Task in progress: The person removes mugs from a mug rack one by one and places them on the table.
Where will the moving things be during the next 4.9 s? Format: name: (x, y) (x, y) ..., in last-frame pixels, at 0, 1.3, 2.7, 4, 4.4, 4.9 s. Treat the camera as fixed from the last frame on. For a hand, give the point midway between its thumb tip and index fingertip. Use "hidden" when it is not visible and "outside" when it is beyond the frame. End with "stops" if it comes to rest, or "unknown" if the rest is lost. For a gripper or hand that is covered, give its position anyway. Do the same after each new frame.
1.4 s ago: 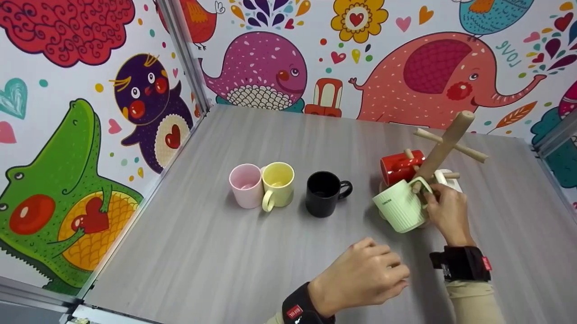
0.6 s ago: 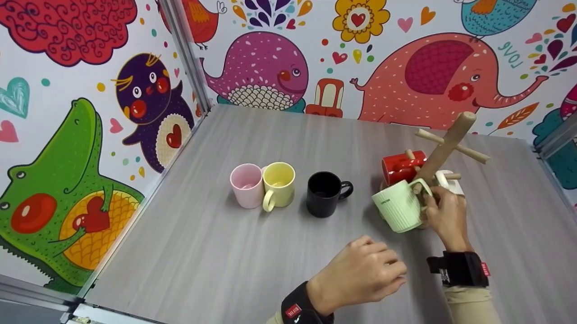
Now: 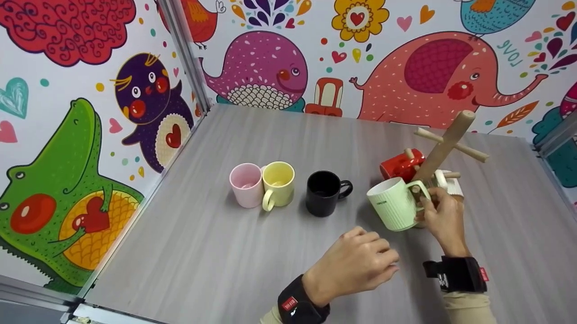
light green ribbed mug: (393, 204) (390, 202) (388, 202) (393, 189) (393, 188) (373, 193)
left hand: (393, 269) (366, 231) (342, 207) (315, 191) (311, 188) (318, 193)
right hand: (422, 200) (419, 204) (421, 206) (425, 214) (422, 221) (405, 225)

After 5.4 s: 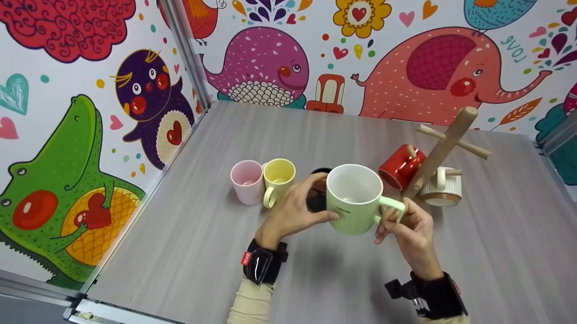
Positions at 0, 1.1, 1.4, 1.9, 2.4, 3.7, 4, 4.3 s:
light green ribbed mug: (354, 199) (341, 205) (341, 205) (339, 205) (325, 202) (274, 204) (263, 208) (254, 213)
left hand: (335, 200) (340, 205) (339, 205) (337, 206) (323, 205) (271, 208) (260, 210) (251, 215)
right hand: (390, 228) (377, 232) (375, 232) (374, 231) (389, 213) (445, 191) stops

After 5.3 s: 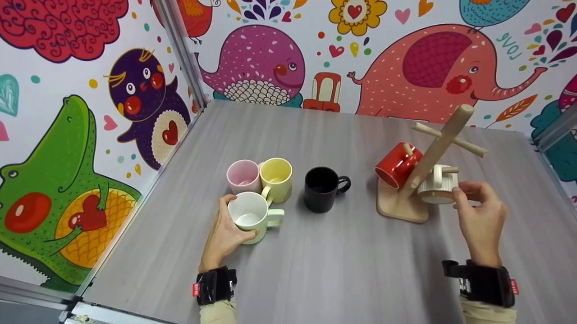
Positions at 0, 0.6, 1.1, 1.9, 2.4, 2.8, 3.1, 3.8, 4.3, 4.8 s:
left hand: (245, 219) (243, 219) (244, 219) (244, 220) (244, 220) (243, 218) (237, 205) (287, 209) (333, 227) (355, 232)

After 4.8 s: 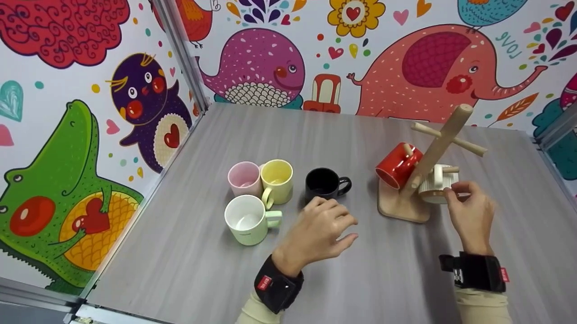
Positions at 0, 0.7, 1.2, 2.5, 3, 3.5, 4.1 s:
cream ribbed mug: (438, 184) (438, 184) (438, 184) (439, 178) (446, 174) (448, 173) (457, 188)
left hand: (355, 233) (374, 237) (383, 242) (382, 242) (378, 241) stops
right hand: (450, 192) (445, 189) (445, 184) (441, 177) (450, 175) (454, 174) (472, 189)

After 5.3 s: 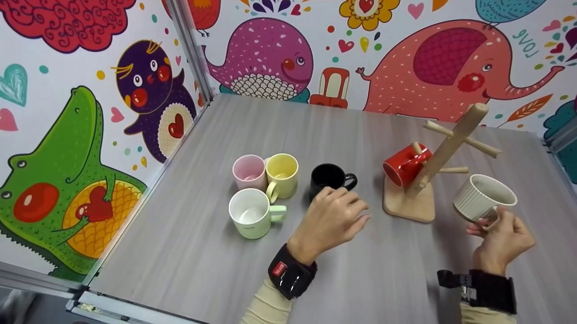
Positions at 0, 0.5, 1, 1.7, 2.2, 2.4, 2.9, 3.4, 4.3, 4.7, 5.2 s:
cream ribbed mug: (483, 199) (478, 201) (470, 198) (451, 196) (424, 196) (414, 195) (391, 195) (378, 196) (362, 200) (358, 204) (356, 206)
left hand: (366, 216) (351, 202) (340, 194) (322, 183) (314, 181) (313, 182) (314, 184) (323, 187) (354, 204) (357, 207) (358, 210)
right hand: (492, 218) (491, 224) (485, 225) (469, 223) (445, 223) (436, 222) (412, 221) (400, 221) (384, 224) (379, 230) (379, 231)

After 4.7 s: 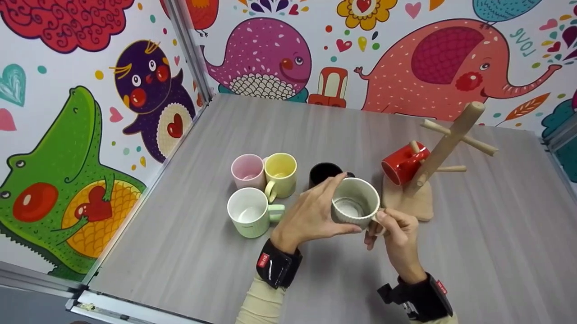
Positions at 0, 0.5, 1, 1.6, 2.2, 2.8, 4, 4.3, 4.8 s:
cream ribbed mug: (355, 202) (354, 204) (353, 205) (352, 205) (350, 204) (334, 205) (310, 213) stops
left hand: (354, 205) (355, 208) (355, 208) (354, 208) (351, 208) (335, 207) (311, 217) stops
right hand: (376, 228) (376, 229) (375, 230) (373, 230) (372, 225) (414, 201) (440, 197) stops

